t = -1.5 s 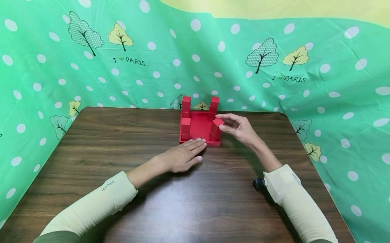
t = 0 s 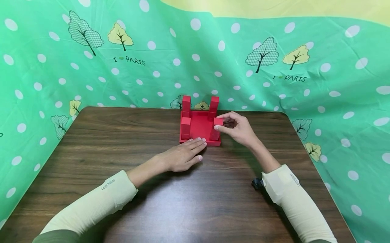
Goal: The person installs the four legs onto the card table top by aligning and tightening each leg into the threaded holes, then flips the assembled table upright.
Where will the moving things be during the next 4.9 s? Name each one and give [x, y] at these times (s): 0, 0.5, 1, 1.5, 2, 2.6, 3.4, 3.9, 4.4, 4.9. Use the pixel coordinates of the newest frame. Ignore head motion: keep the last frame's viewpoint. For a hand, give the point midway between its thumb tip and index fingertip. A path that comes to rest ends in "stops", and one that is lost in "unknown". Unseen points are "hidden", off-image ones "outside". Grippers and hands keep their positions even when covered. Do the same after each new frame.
red table leg: [216, 129] [216, 129] [216, 129] [216, 129] [216, 129] [216, 129] [214, 127] [214, 123] [214, 118] [214, 113]
right hand: [223, 123] [223, 123] [232, 120] [240, 120] [236, 123] [230, 128] [230, 129] [233, 127] [234, 125] [233, 123]

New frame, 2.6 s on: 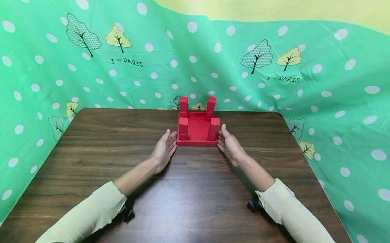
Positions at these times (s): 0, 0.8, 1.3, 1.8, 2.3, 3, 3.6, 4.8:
red table leg: [213, 129] [211, 127] [211, 123] [211, 118] [211, 113] [210, 107] stops
left hand: [178, 132] [175, 133] [174, 131] [173, 129] [171, 125] [170, 120] [171, 119] [168, 124]
right hand: [227, 128] [227, 129] [229, 127] [230, 125] [230, 123] [230, 119] [229, 118] [227, 128]

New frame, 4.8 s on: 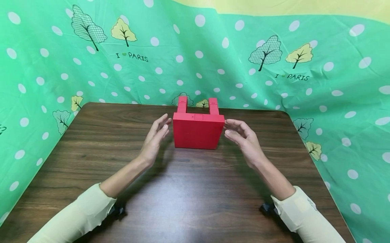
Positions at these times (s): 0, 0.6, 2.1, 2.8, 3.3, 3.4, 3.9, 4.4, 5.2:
left hand: [173, 121] [176, 131] [189, 132] [190, 125] [192, 118] [192, 117] [192, 114] stops
right hand: [233, 126] [228, 136] [220, 134] [223, 123] [226, 115] [225, 114] [224, 111] [222, 112] [219, 113]

